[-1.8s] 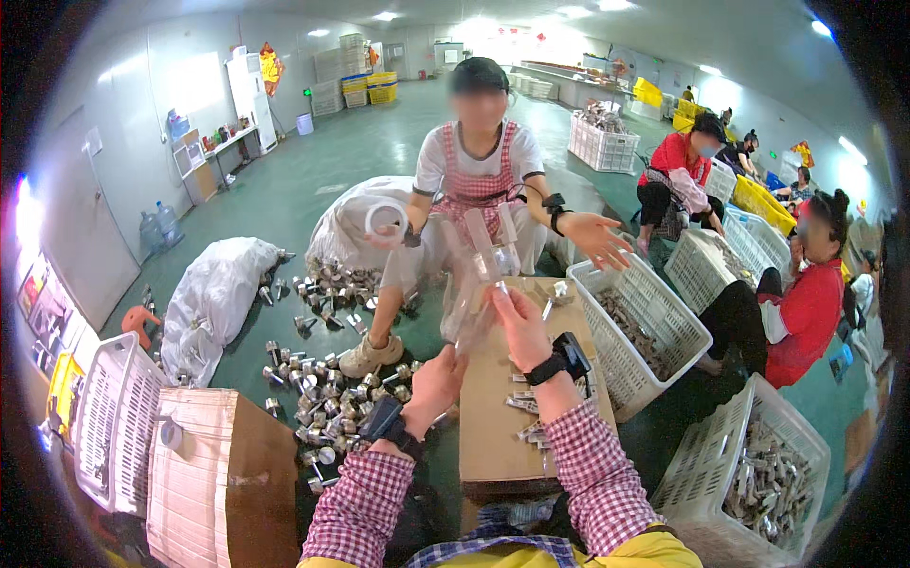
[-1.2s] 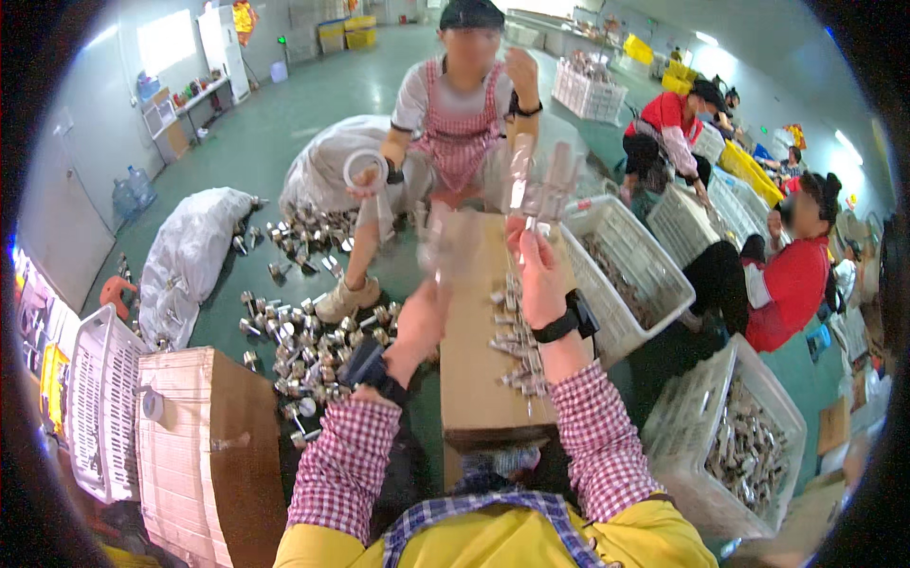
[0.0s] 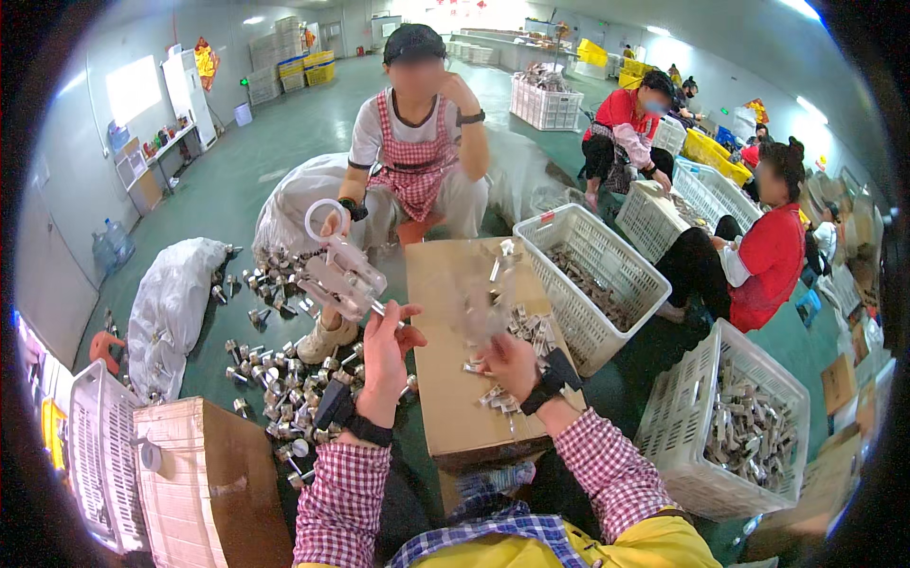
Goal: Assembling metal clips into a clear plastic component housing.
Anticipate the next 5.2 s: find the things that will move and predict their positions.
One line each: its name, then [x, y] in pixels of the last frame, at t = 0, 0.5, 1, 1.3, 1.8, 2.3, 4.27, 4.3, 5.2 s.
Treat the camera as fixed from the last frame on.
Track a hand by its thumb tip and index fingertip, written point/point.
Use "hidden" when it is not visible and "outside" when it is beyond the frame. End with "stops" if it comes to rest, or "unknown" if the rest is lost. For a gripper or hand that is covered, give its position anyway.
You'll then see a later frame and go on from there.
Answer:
clear plastic housing with metal clips and shaft: [481, 308] [552, 297] [590, 306] [595, 304] [608, 312] [622, 317] [634, 311] stops
clear plastic housing with metal clips and shaft: [343, 280] [462, 299] [504, 307] [529, 302] [536, 301] [545, 301] [564, 294] stops
left hand: [391, 303]/[402, 309] [470, 334]/[482, 348] [505, 358]/[517, 365] [511, 352]/[515, 355] [500, 339]/[503, 299] [535, 322]/[520, 295] [533, 319]/[527, 306] [536, 319]/[530, 306] [521, 318]/[511, 294]
right hand: [478, 351]/[486, 351] [515, 310]/[497, 308] [551, 302]/[530, 296] [560, 303]/[536, 299] [566, 306]/[551, 302] [573, 308]/[560, 304] [601, 298]/[577, 290] stops

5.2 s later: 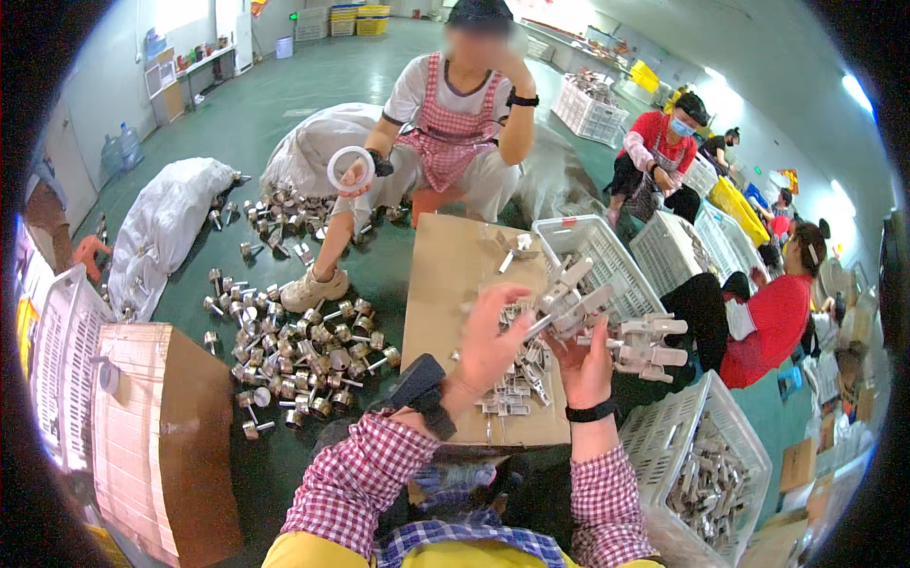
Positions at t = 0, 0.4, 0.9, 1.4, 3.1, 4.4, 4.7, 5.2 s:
clear plastic housing with metal clips and shaft: [641, 346] [647, 322] [634, 317] [634, 349] [641, 336] hidden hidden hidden
clear plastic housing with metal clips and shaft: [572, 301] [574, 273] [546, 261] [547, 333] [496, 316] [508, 338] [526, 328] [516, 334]
left hand: [526, 320]/[523, 292] [527, 298]/[523, 263] [484, 262]/[514, 248] [537, 379]/[536, 302] [498, 328]/[483, 289] [488, 374]/[496, 298] [493, 374]/[489, 316] [498, 375]/[491, 330]
right hand: [609, 319]/[586, 304] [614, 284]/[590, 265] [588, 285]/[569, 264] [591, 338]/[573, 322] [614, 361]/[617, 355] [517, 387]/[532, 336] [538, 389]/[548, 327] [533, 368]/[535, 333]

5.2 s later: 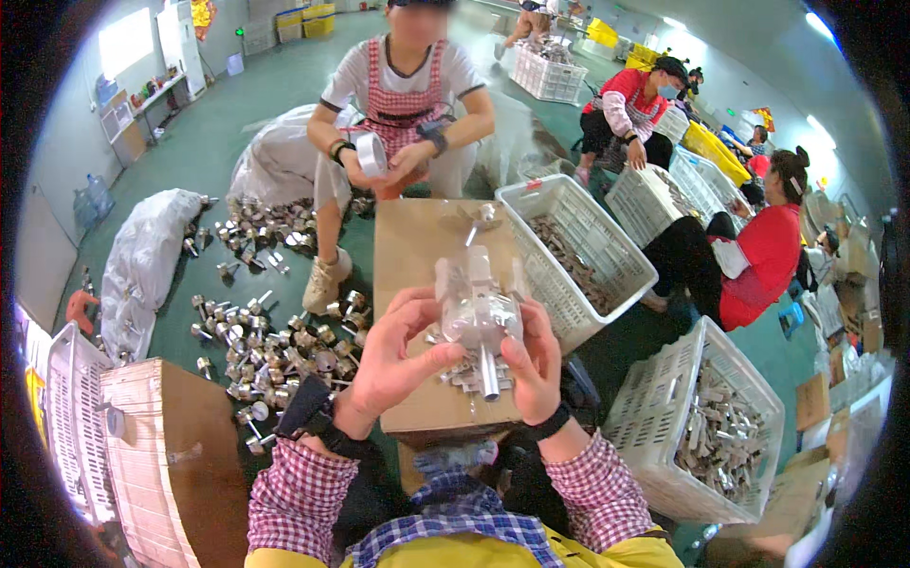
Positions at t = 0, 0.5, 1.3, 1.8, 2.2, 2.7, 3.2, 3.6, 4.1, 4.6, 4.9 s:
clear plastic housing with metal clips and shaft: [476, 308] [474, 303] [464, 294] [466, 290] [467, 293] [450, 287] [447, 301] [464, 312] [465, 311] [483, 326] [491, 330]
left hand: [461, 354]/[450, 308] [466, 355]/[451, 307] [452, 311]/[444, 295] [456, 313]/[443, 290] [446, 331]/[426, 280] [448, 338]/[428, 283] [451, 356]/[421, 260] [441, 357]/[431, 298] [449, 360]/[440, 306] [457, 370]/[453, 330] [466, 370]/[458, 335]
right hand: [499, 342]/[499, 304] [501, 342]/[524, 266] [493, 306]/[494, 280] [496, 301]/[491, 283] [490, 322]/[505, 283] [473, 334]/[507, 273] [467, 350]/[500, 275] [468, 359]/[490, 288] [474, 356]/[487, 312] [482, 358]/[499, 315] [488, 356]/[506, 320]

